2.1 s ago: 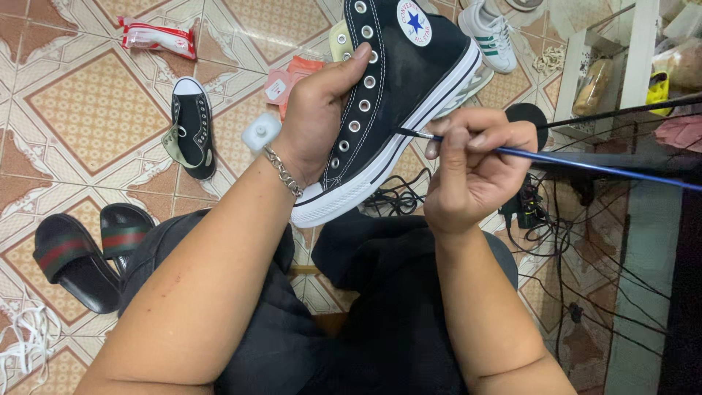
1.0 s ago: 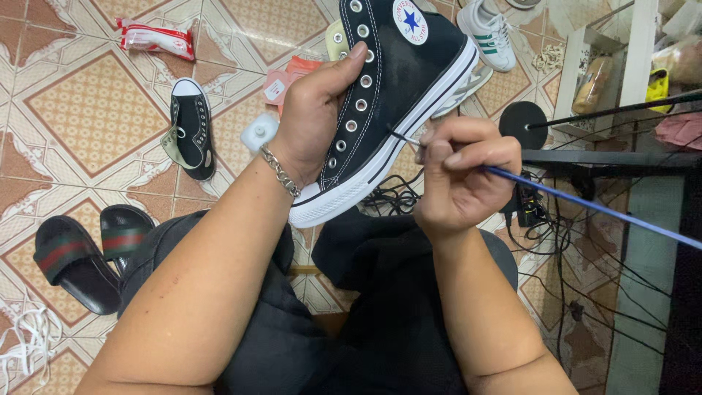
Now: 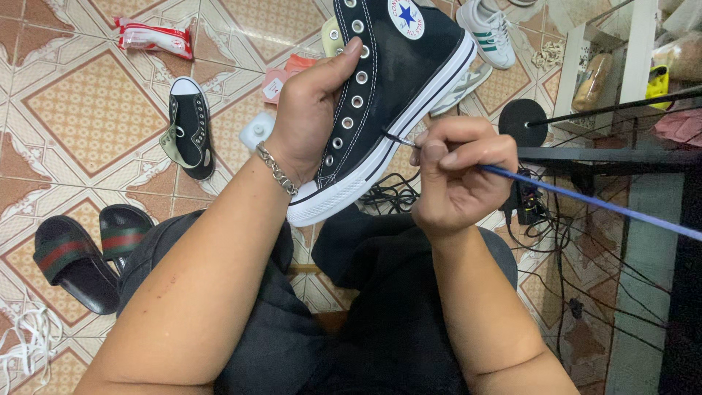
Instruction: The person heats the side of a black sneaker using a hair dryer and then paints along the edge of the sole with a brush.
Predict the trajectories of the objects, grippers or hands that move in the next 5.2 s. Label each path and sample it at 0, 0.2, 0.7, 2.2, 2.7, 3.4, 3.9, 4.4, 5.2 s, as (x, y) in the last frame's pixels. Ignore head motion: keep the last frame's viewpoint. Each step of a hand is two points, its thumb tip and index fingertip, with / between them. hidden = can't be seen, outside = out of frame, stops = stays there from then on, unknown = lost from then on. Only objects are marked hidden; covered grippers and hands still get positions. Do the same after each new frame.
black high-top sneaker: (387, 97) (389, 98) (388, 97) hidden hidden (401, 125) (383, 96) (390, 101) (392, 103)
long blue paintbrush: (542, 185) (553, 175) (554, 190) outside outside (688, 223) (565, 201) (544, 196) (542, 201)
right hand: (439, 138)/(459, 160) (460, 122)/(476, 147) (450, 128)/(469, 155) outside outside (621, 147)/(635, 169) (481, 139)/(502, 161) (452, 132)/(476, 155) (455, 140)/(479, 164)

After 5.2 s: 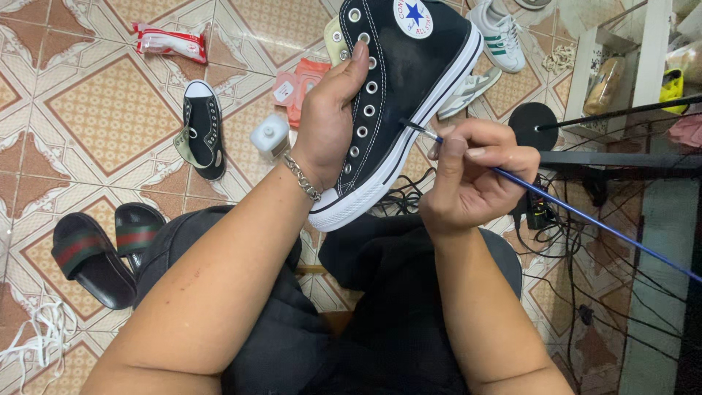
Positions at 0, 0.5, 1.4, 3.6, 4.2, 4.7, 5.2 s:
black high-top sneaker: (397, 101) (400, 102) (396, 101) hidden hidden (397, 140) (382, 115)
long blue paintbrush: (547, 197) (545, 205) (548, 206) outside outside outside (551, 192)
left hand: (363, 49)/(391, 69) (366, 49)/(377, 88) (362, 48)/(379, 76) unknown
right hand: (459, 136)/(483, 160) (448, 134)/(474, 155) (448, 137)/(474, 158) outside outside outside (467, 128)/(488, 152)

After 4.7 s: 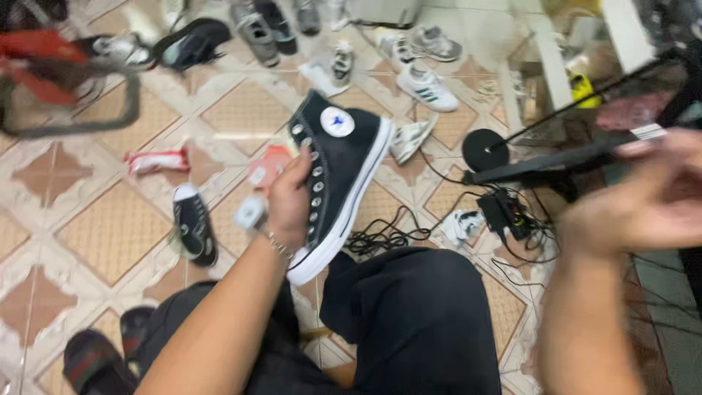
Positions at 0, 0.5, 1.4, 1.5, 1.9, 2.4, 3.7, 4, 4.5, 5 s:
black high-top sneaker: (336, 179) (313, 162) stops
long blue paintbrush: (692, 162) (434, 182) (426, 196) (419, 195) (416, 200) (414, 201) (427, 200) (429, 204) (436, 203) (437, 204)
left hand: (308, 149)/(331, 149) (275, 132)/(302, 133) (281, 129)/(300, 151) (281, 130)/(304, 150) (282, 130)/(302, 152) (282, 131)/(294, 159) (281, 130)/(300, 151) (280, 130)/(303, 146) (278, 130)/(304, 139) (276, 130)/(306, 136)
right hand: (674, 147)/(653, 164) (363, 153)/(384, 166) (348, 164)/(370, 176) (346, 164)/(368, 175) (342, 166)/(362, 178) (340, 167)/(361, 180) (349, 169)/(370, 181) (351, 171)/(372, 183) (351, 174)/(373, 185) (349, 176)/(370, 188)

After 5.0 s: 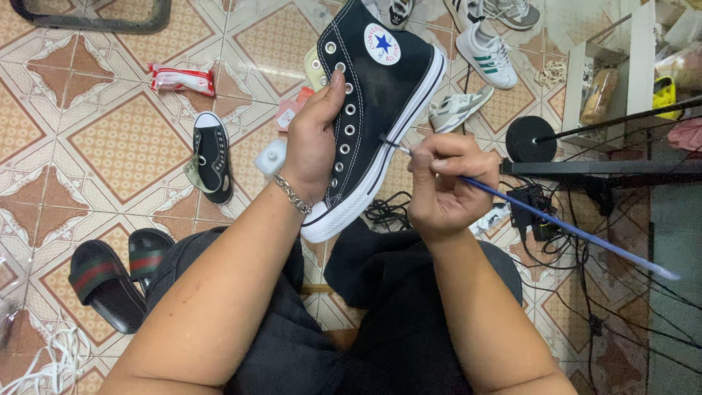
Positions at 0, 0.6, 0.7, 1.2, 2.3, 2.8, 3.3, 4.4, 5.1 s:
black high-top sneaker: (372, 118) (373, 120) (376, 122) (377, 125) hidden hidden (341, 138) (380, 117) (381, 119)
long blue paintbrush: (529, 207) (531, 207) (537, 192) (544, 199) outside outside outside (535, 179) (528, 207)
right hand: (422, 150)/(445, 170) (422, 151)/(447, 169) (436, 141)/(461, 162) (434, 135)/(455, 161) outside outside outside (470, 121)/(485, 140) (440, 141)/(463, 161)

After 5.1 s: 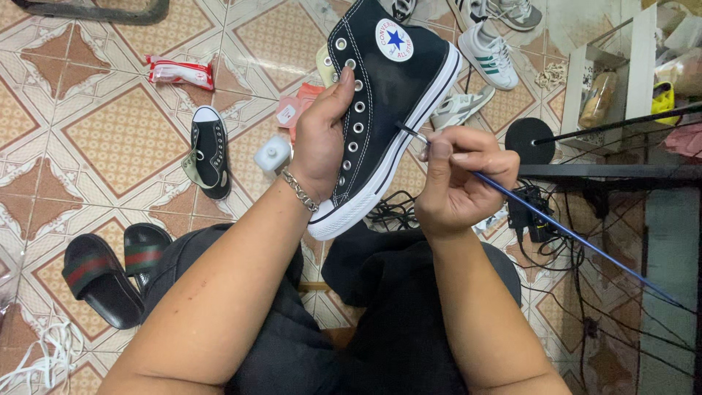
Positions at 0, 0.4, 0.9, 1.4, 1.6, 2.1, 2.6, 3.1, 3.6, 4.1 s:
left hand: (347, 72)/(381, 77) (345, 72)/(374, 90) (345, 74)/(374, 79) (344, 72)/(379, 75) (342, 72)/(375, 73) (342, 73)/(374, 71) (347, 77)/(379, 81) (347, 77)/(381, 84) (347, 76)/(380, 89) (347, 81)/(372, 91)
right hand: (445, 142)/(468, 163) (443, 142)/(467, 165) (442, 140)/(466, 163) (451, 136)/(474, 158) (442, 139)/(467, 161) (448, 137)/(471, 161) (453, 134)/(473, 156) (455, 132)/(476, 155) (455, 127)/(477, 148) (460, 130)/(482, 153)

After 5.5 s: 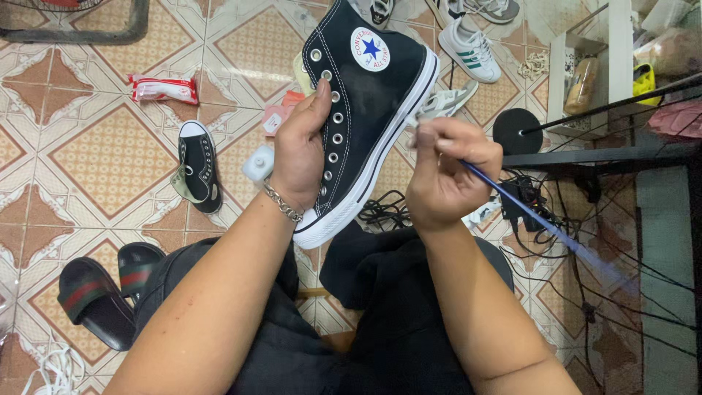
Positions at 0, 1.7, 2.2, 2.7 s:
black high-top sneaker: (362, 125) hidden hidden (337, 138)
long blue paintbrush: (518, 201) outside outside outside
right hand: (425, 123)/(444, 150) outside outside outside

